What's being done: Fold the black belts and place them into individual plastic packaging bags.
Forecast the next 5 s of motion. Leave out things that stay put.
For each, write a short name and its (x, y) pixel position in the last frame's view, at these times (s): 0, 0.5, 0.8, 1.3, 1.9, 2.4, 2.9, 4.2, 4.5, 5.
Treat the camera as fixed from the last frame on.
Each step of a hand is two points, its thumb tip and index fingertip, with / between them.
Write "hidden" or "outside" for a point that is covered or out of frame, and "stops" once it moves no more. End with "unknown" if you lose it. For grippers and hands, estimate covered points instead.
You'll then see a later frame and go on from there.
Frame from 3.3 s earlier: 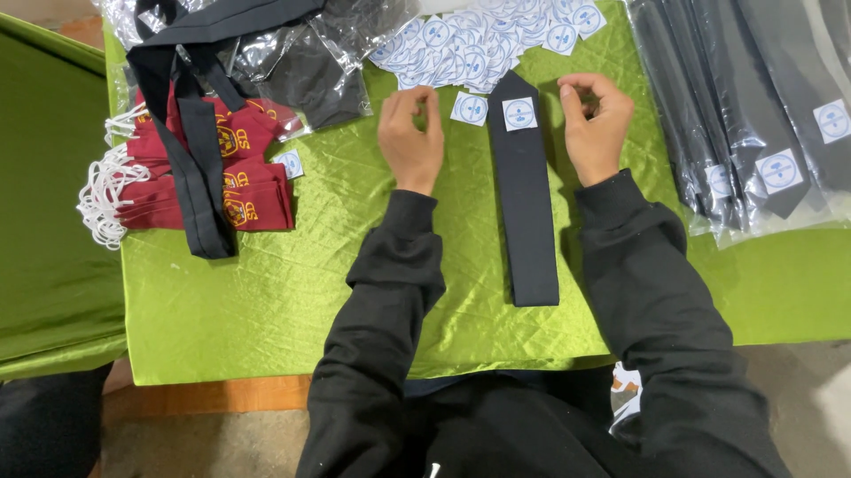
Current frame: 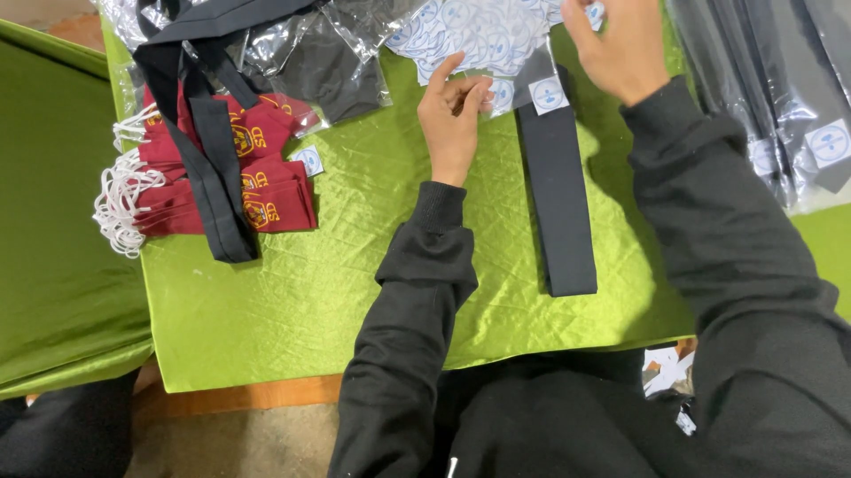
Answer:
black necktie with logo patch: (558, 179) (563, 190) (567, 205) (548, 226) (546, 199) (549, 196) (542, 183) (523, 143) (520, 128) (504, 92)
clear plastic sleeve bag: (512, 53) (501, 50) (496, 51) (504, 59) (525, 65) (528, 63) (511, 64) (485, 59) (495, 60) (481, 55)
left hand: (481, 83)/(463, 54) (479, 76)/(456, 59) (476, 75)/(455, 56) (480, 82)/(462, 57) (514, 112)/(498, 69) (508, 104)/(502, 92) (515, 100)/(509, 82) (491, 104)/(495, 94) (501, 108)/(502, 91) (489, 109)/(485, 93)
right hand: (567, 22)/(575, 34) (538, 98)/(566, 100) (541, 123)/(574, 87) (517, 147)/(556, 75) (525, 114)/(581, 54) (530, 121)/(571, 52) (541, 149)/(562, 108) (532, 161)/(569, 156) (535, 153)/(567, 150) (534, 198)/(545, 162)

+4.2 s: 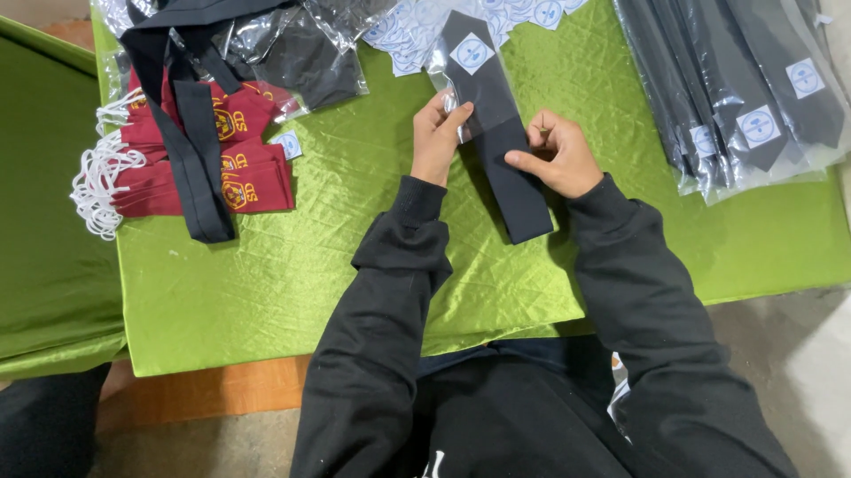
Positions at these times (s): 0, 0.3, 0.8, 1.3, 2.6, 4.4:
black necktie with logo patch: (496, 129) (493, 116) (478, 84) (473, 80) (471, 115) (484, 148)
clear plastic sleeve bag: (463, 60) (472, 61) (460, 58) (467, 67) (483, 110) (493, 144)
left hand: (469, 102)/(472, 93) (479, 105)/(479, 91) (467, 106)/(464, 93) (475, 107)/(457, 90) (460, 151)/(438, 108) (383, 137)/(366, 114)
right hand: (508, 153)/(541, 148) (510, 145)/(538, 142) (509, 187)/(519, 154) (496, 186)/(516, 180) (577, 100)/(590, 84) (647, 6)/(644, 10)

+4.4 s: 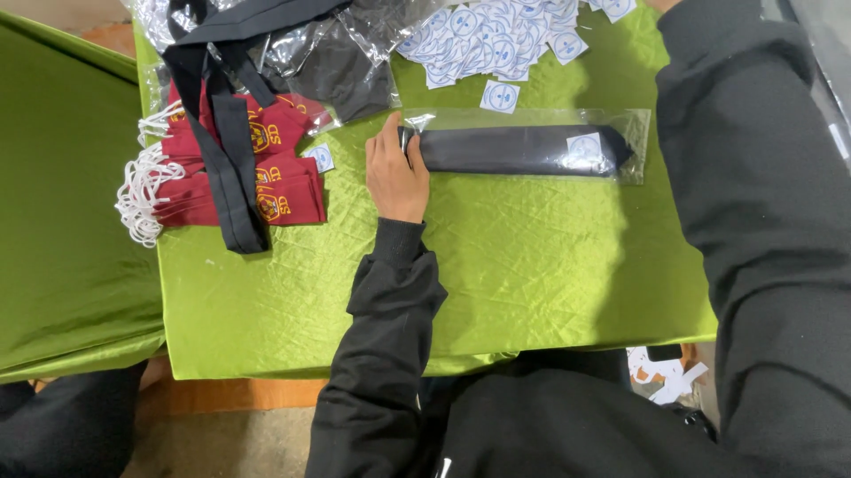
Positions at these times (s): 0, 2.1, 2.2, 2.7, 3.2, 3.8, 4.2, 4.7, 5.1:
left hand: (412, 138)/(395, 115) (410, 139)/(394, 125) (410, 140)/(399, 127) (391, 145)/(394, 127) (423, 136)/(408, 122) (458, 147)/(448, 129) (483, 166)/(474, 124) (480, 165)/(428, 117) (482, 165)/(427, 120)
right hand: outside/(697, 4) (607, 41)/(604, 32) (628, 63)/(623, 56) (636, 110)/(639, 100) (548, 151)/(553, 122) (543, 145)/(555, 119) (448, 176)/(430, 143) (505, 151)/(503, 110) (599, 117)/(627, 77)

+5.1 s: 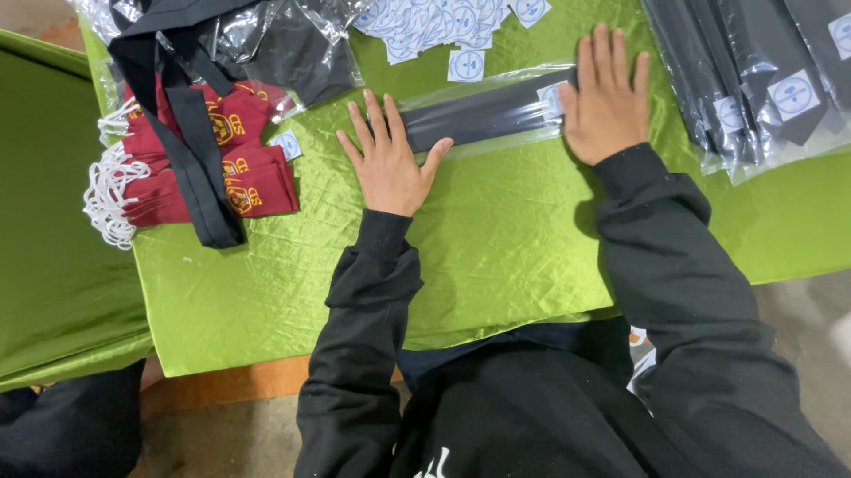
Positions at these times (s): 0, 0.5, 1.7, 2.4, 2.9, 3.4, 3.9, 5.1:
left hand: (447, 140)/(385, 96) (371, 125)/(345, 110) (345, 128)/(343, 106) (443, 126)/(409, 89) (445, 130)/(411, 87) (401, 119)/(359, 88) (369, 117)/(366, 121) (356, 130)/(357, 128)
right hand: (563, 80)/(591, 35) (580, 78)/(575, 67) (567, 77)/(562, 70) (447, 131)/(433, 96) (500, 120)/(513, 63) (573, 87)/(607, 40) (574, 89)/(608, 42) (573, 86)/(583, 52)

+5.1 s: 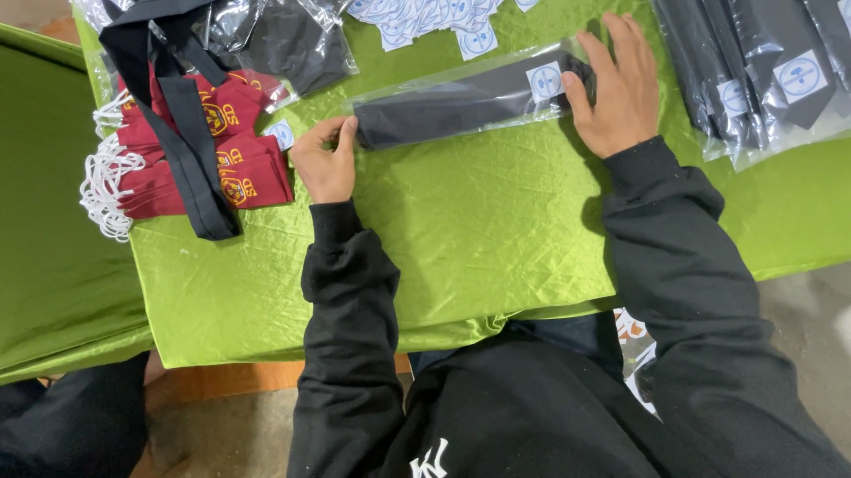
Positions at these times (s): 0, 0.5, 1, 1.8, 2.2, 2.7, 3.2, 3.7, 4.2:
black necktie with logo patch: (472, 104) (473, 97) (474, 100) (477, 100) (477, 100) (477, 100) (492, 98) (529, 48) (498, 84)
clear plastic sleeve bag: (477, 101) (477, 95) (478, 97) (481, 98) (481, 98) (481, 98) (498, 93) (532, 48) (501, 87)
left hand: (351, 121)/(352, 120) (356, 124)/(350, 131) (350, 128)/(346, 128) (375, 140)/(375, 107) (385, 137)/(384, 112) (384, 138)/(383, 112) (351, 128)/(337, 94) (430, 102)/(441, 68) (506, 101)/(460, 43)
right hand: (568, 73)/(578, 39) (445, 159)/(433, 111) (375, 183)/(359, 132) (384, 181)/(375, 121) (418, 156)/(428, 85) (566, 109)/(592, 27) (500, 115)/(500, 98) (543, 38)/(542, 45) (514, 69)/(523, 82)

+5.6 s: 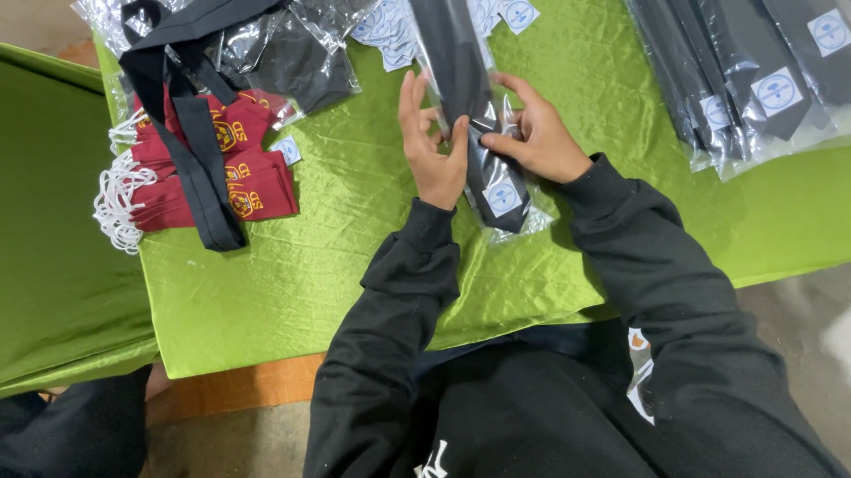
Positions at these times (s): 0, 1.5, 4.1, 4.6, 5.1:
black necktie with logo patch: (472, 106) (711, 46) stops
clear plastic sleeve bag: (473, 109) (711, 49) stops
left hand: (461, 117)/(405, 77) (466, 111)/(468, 96) (483, 130)/(488, 124) stops
right hand: (483, 139)/(490, 77) (765, 29)/outside unknown

